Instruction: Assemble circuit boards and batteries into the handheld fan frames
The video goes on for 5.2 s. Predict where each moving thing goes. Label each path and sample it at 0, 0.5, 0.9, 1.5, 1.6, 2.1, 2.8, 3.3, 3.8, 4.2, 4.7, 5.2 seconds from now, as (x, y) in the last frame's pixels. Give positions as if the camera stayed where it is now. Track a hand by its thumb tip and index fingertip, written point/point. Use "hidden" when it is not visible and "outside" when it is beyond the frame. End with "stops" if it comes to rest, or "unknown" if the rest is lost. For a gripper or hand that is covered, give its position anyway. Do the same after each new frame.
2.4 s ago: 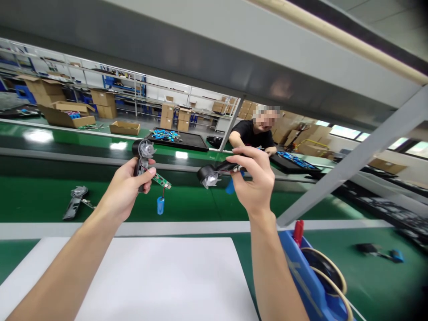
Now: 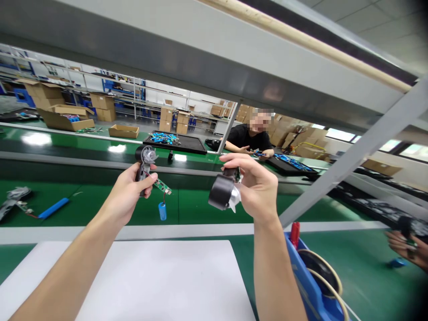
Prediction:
black handheld fan frame with circuit board and blue battery: (226, 187) (231, 194) (231, 194) (229, 192) (229, 186) (213, 186) (208, 208) (213, 210) (211, 212) (262, 247) (254, 233) (252, 235)
right hand: (225, 176)/(225, 167) (223, 179)/(227, 171) (223, 179)/(227, 171) (223, 178)/(226, 169) (222, 178)/(224, 167) (221, 203)/(213, 193) (224, 224)/(219, 218) (231, 226)/(219, 217) (229, 228)/(217, 213) (248, 228)/(231, 217) (320, 259)/(275, 223) (224, 188)/(220, 196)

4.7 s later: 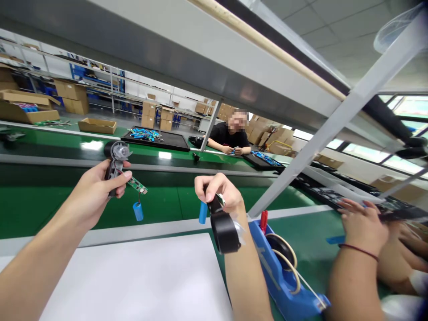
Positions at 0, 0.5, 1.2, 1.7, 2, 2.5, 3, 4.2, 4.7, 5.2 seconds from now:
black handheld fan frame with circuit board and blue battery: (222, 223) (224, 225) (224, 233) (222, 236) (222, 236) (223, 236) (224, 233) (225, 194) (234, 166) (231, 180)
right hand: (271, 239)/(240, 212) (199, 182)/(196, 191) (221, 217)/(211, 202) (220, 216)/(210, 205) (219, 215)/(209, 205) (223, 217)/(211, 206) (221, 216)/(209, 203) (220, 193)/(209, 181) (226, 182)/(211, 169) (220, 192)/(207, 182)

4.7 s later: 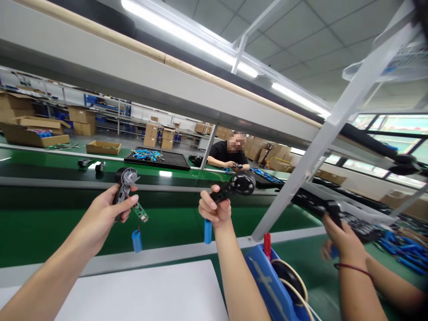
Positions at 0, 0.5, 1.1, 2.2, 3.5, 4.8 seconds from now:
black handheld fan frame with circuit board and blue battery: (231, 188) (230, 203) (217, 241) (207, 234) (207, 234) (193, 194)
right hand: (224, 204)/(210, 191) (219, 214)/(207, 204) (215, 229)/(211, 210) (209, 221)/(205, 206) (210, 220)/(206, 206) (200, 198)/(195, 189)

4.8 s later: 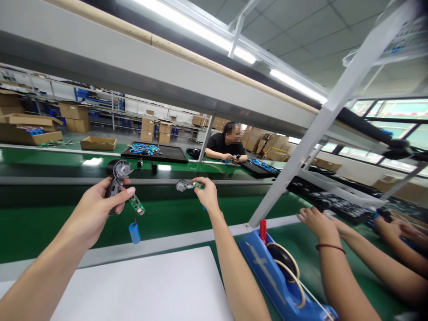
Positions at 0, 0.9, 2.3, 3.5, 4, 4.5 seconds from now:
black handheld fan frame with circuit board and blue battery: (117, 181) (117, 181) (104, 173) (135, 181) (131, 187) (130, 188)
black handheld fan frame with circuit board and blue battery: (189, 185) (167, 203) (120, 293) stops
left hand: (138, 187)/(130, 185) (137, 187)/(129, 184) (133, 187)/(120, 179) (136, 176)/(146, 181) (124, 184)/(144, 182) (123, 183)/(144, 181)
right hand: (198, 189)/(192, 181) (172, 208)/(171, 201) (146, 197)/(139, 195) (149, 201)/(149, 213) (143, 208)/(147, 220) (143, 209)/(145, 221)

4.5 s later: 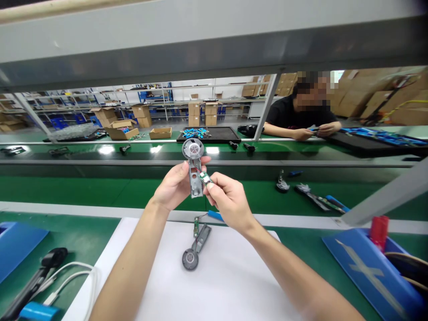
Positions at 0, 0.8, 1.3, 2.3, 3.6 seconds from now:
left hand: (189, 161)/(206, 160) (190, 160)/(203, 162) (204, 181)/(201, 167) (196, 186)/(208, 166) (215, 171)/(207, 165)
right hand: (208, 185)/(211, 196) (207, 183)/(211, 196) (209, 178)/(211, 189) (209, 180)/(206, 191) (212, 177)/(205, 169)

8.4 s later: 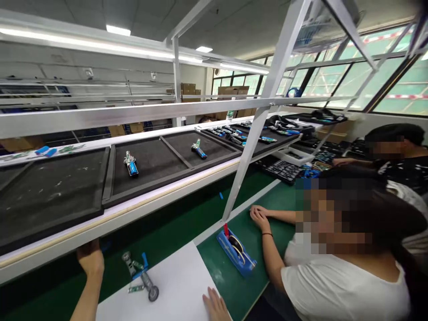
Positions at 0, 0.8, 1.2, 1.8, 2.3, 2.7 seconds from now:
black handheld fan frame with circuit board and blue battery: hidden hidden outside (149, 259) (143, 254) (146, 251)
right hand: (209, 317)/(203, 295) (163, 295)/(158, 287) outside (161, 263)/(164, 267) (155, 256)/(158, 259) (157, 250)/(158, 253)

